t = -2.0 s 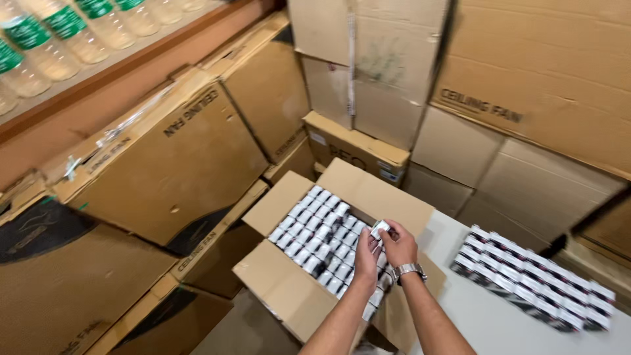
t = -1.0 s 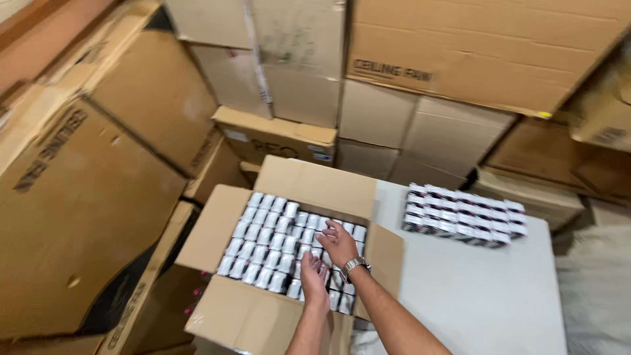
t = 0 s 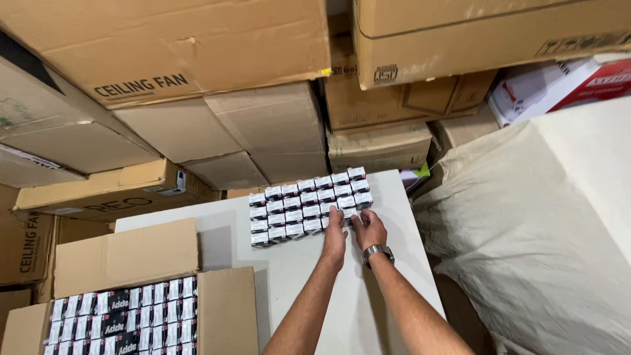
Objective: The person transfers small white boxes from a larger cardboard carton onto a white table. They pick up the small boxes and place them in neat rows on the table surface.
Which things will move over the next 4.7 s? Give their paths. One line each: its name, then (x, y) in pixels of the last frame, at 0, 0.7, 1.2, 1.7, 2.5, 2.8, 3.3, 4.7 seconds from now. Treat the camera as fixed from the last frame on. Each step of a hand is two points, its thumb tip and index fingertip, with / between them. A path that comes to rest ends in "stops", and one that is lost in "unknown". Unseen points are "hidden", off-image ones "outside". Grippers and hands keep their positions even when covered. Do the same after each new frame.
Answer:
small white and black box: (350, 214) (341, 216) (168, 283) (112, 336) (110, 336) (110, 336) hidden hidden
small white and black box: (327, 222) (327, 222) (327, 222) (327, 222) (327, 222) (327, 222) (341, 222) (130, 308)
left hand: (330, 206)/(341, 211) (309, 208)/(329, 208) (134, 309)/(164, 281) outside/(105, 345) (164, 298)/(189, 279) (281, 246)/(297, 238) (327, 221)/(328, 219) (96, 343)/(120, 319)
right hand: (351, 216)/(360, 213) (347, 216)/(354, 209) (175, 277)/(180, 261) (126, 323)/(130, 312) (191, 281)/(206, 264) (311, 239)/(319, 232) (347, 220)/(351, 219) (137, 301)/(140, 290)

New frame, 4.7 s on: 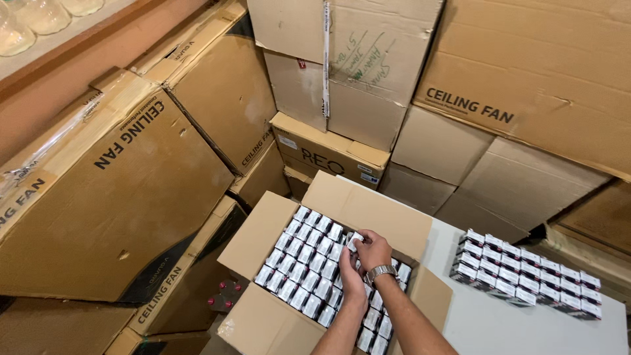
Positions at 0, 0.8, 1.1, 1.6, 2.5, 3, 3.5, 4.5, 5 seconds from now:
small white and black box: (525, 298) (525, 298) (525, 298) (527, 292) (522, 285) (375, 277) (328, 313) hidden hidden
left hand: (343, 249)/(347, 244) (374, 248)/(381, 241) (462, 272)/(468, 266) (536, 283)/(521, 282) (509, 278)/(505, 276) (374, 288)/(361, 280) (316, 319)/(321, 316) (495, 280)/(489, 284) (515, 275)/(503, 274)
right hand: (356, 240)/(357, 233) (384, 242)/(387, 247) (478, 279)/(479, 281) (527, 290)/(526, 296) (528, 283)/(526, 280) (374, 272)/(374, 266) (323, 309)/(327, 304) (493, 291)/(499, 295) (500, 285)/(502, 288)

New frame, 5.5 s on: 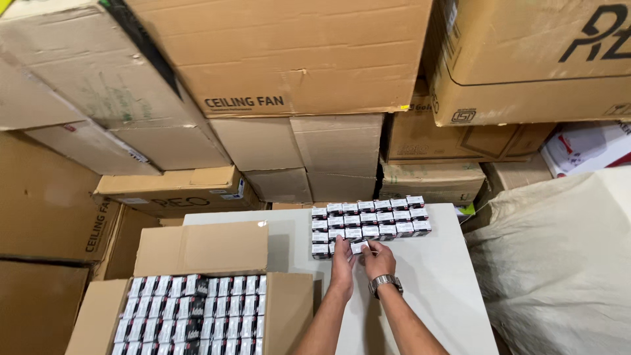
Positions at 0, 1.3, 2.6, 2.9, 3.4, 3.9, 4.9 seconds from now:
small white and black box: (359, 248) outside hidden hidden hidden hidden hidden
small white and black box: (334, 248) (334, 248) (350, 261) (336, 276) (214, 337) (198, 334) (199, 333)
left hand: (337, 238)/(345, 239) outside (347, 273)/(336, 258) (333, 292)/(322, 274) outside/(200, 344) (202, 351)/(187, 346) (319, 273)/(309, 253)
right hand: (364, 245)/(368, 242) (204, 354)/(213, 342) (354, 270)/(361, 258) (343, 287)/(347, 270) (223, 342)/(219, 325) (209, 334)/(202, 320) (325, 266)/(331, 251)

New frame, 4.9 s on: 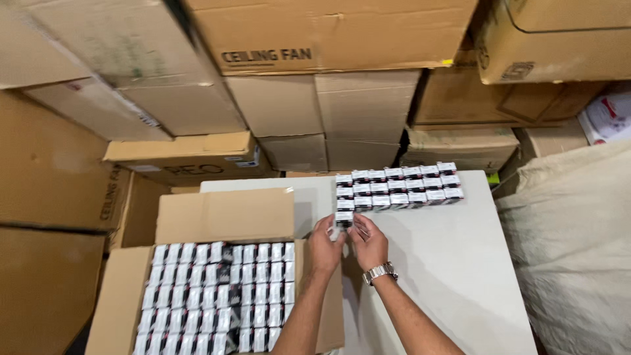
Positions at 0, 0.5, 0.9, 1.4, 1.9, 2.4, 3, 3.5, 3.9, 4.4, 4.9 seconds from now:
small white and black box: (344, 218) (347, 222) (316, 248) (235, 261) (226, 268) (226, 269) hidden hidden hidden hidden hidden
left hand: (344, 236)/(333, 216) (349, 225)/(338, 213) (317, 264)/(301, 248) (238, 276)/(223, 269) (233, 280)/(212, 277) (239, 277)/(220, 270) (280, 285)/(267, 272) (337, 263)/(323, 229) (343, 238)/(329, 209) (341, 219)/(336, 194) (337, 223)/(334, 205)
right hand: (350, 230)/(355, 214) (351, 231)/(356, 218) (322, 260)/(325, 239) (241, 266)/(235, 247) (227, 263)/(231, 251) (246, 265)/(251, 256) (320, 285)/(332, 260) (347, 266)/(367, 233) (347, 236)/(360, 207) (349, 216)/(351, 204) (351, 224)/(348, 203)

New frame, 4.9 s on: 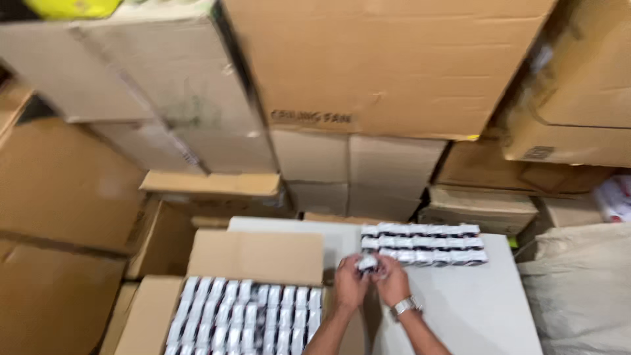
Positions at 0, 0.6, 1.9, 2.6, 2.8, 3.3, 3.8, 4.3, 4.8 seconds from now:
small white and black box: (367, 263) (267, 297) (258, 293) stops
small white and black box: (387, 254) (387, 254) (387, 254) (387, 254) (388, 256) (381, 267) (283, 332) outside outside
left hand: (365, 274)/(362, 256) (271, 307)/(260, 296) (251, 300)/(254, 296) (379, 270)/(378, 252) (385, 270)/(381, 250) (376, 277)/(372, 258) (292, 347)/(276, 340) outside outside
right hand: (376, 275)/(374, 254) (281, 299)/(269, 283) (266, 299)/(262, 285) (387, 273)/(393, 259) (393, 275)/(395, 260) (386, 277)/(390, 261) (291, 339)/(286, 316) outside outside

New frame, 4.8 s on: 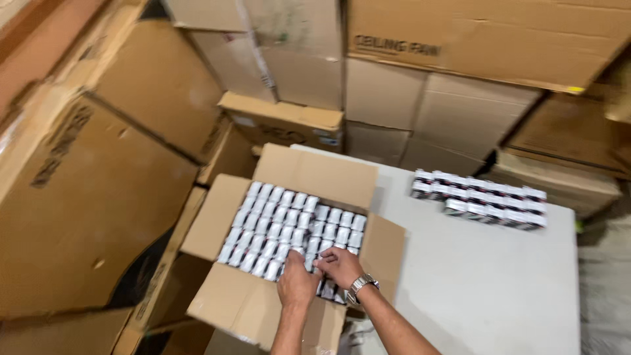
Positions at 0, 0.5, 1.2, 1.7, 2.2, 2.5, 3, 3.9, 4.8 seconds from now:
small white and black box: (456, 206) (456, 206) (450, 218) (408, 209) (327, 243) (315, 256) (313, 259) hidden hidden
small white and black box: (475, 210) (475, 210) (475, 210) (475, 210) (475, 210) (475, 210) (475, 210) (478, 210) (448, 214)
left hand: (318, 268)/(302, 262) (436, 225)/(434, 209) (452, 228)/(445, 207) (418, 224)/(399, 198) (327, 262)/(318, 231) (311, 269)/(312, 245) (314, 274)/(312, 251) (480, 226)/(472, 205) (451, 222)/(450, 205)
right hand: (314, 263)/(320, 259) (435, 216)/(446, 211) (459, 228)/(464, 216) (413, 218)/(421, 205) (325, 257)/(327, 229) (309, 269)/(317, 246) (313, 265)/(316, 254) (485, 225)/(495, 215) (465, 225)/(464, 204)

